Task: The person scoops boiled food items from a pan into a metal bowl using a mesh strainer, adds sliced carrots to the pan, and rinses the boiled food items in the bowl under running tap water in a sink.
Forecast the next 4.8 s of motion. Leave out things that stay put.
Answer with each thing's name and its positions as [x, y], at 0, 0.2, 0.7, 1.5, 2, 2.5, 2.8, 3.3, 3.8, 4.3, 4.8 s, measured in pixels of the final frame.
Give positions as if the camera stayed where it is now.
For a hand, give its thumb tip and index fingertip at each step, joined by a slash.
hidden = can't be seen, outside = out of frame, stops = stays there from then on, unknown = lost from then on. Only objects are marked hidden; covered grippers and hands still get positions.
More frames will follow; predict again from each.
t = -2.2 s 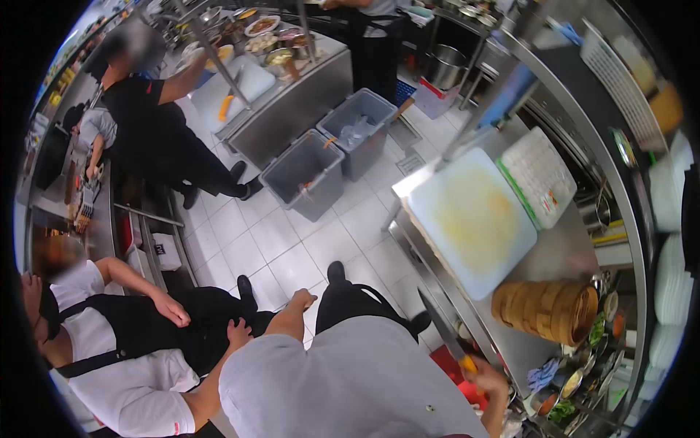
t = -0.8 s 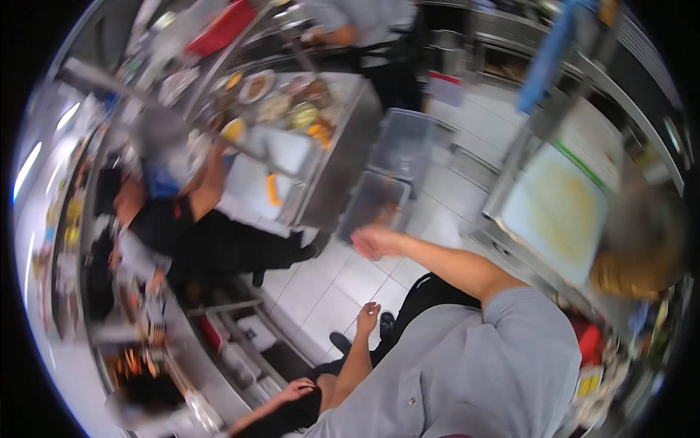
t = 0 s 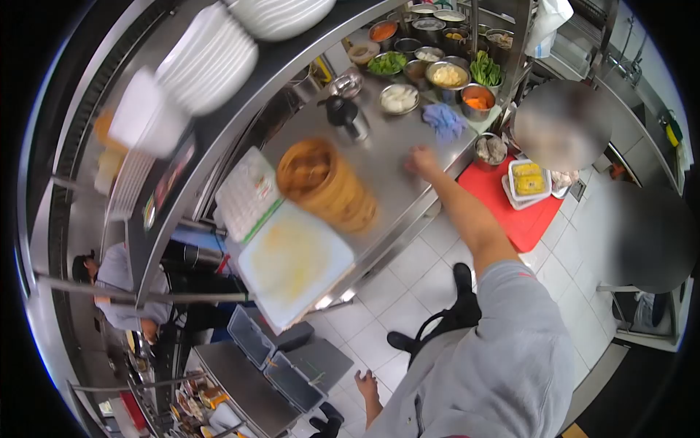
metal bowl of white boiled food: [398, 100] [398, 100] [404, 121] [579, 189] [658, 186] [679, 181] [677, 167] [672, 147] [665, 142] stops
left hand: [371, 369]/[362, 368] [405, 349]/[387, 346] [428, 217]/[418, 206] [556, 194]/[554, 195] [649, 178]/[646, 178] [672, 149]/[669, 149] [671, 123]/[667, 123] [661, 125]/[662, 121] [664, 131]/[666, 127] [661, 133]/[658, 129] [656, 135]/[655, 133]
right hand: [411, 147]/[408, 151] [409, 116]/[407, 122] [412, 133]/[414, 138] [585, 198]/[581, 195] [662, 199]/[659, 198] [680, 192]/[679, 194] [678, 176]/[677, 178] [673, 154]/[672, 154] [668, 148]/[665, 150] stops

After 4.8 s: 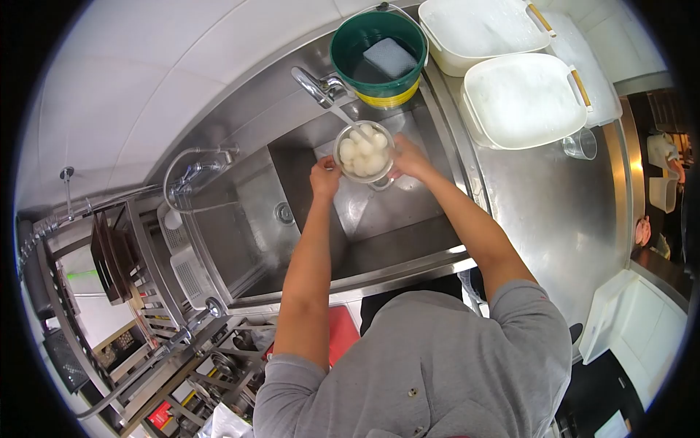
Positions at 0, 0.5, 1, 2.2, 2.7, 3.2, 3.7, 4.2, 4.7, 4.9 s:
metal bowl of white boiled food: [364, 151] [365, 152] [395, 148] [373, 150] [368, 153] [362, 154] [351, 142] [359, 151] [379, 154] [378, 155]
left hand: [339, 166]/[335, 159] [341, 167]/[334, 160] [371, 148]/[361, 144] [386, 160]/[347, 139] [386, 166]/[377, 137] [385, 169]/[361, 136] [361, 137]/[337, 121] [373, 148]/[340, 135] [390, 153]/[360, 136] [390, 157]/[362, 139]
right hand: [388, 150]/[391, 147] [390, 149]/[393, 145] [419, 157]/[425, 160] [396, 159]/[400, 152] [394, 159]/[397, 154] [389, 154]/[393, 147] [376, 135]/[377, 124] [371, 147]/[370, 133] [380, 160]/[387, 147] [383, 164]/[387, 151]

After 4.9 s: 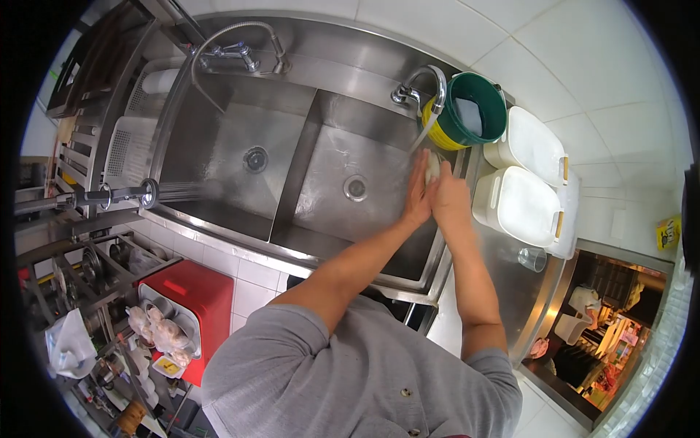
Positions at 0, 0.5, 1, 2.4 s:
metal bowl of white boiled food: [433, 171] [412, 155] [411, 156] [400, 170]
left hand: [437, 178]/[427, 151] [423, 159]/[429, 138] [402, 169]/[409, 145] [417, 141]/[410, 137]
right hand: [436, 179]/[445, 174] [418, 175]/[422, 170] [408, 174]/[413, 167] [406, 191]/[410, 187]

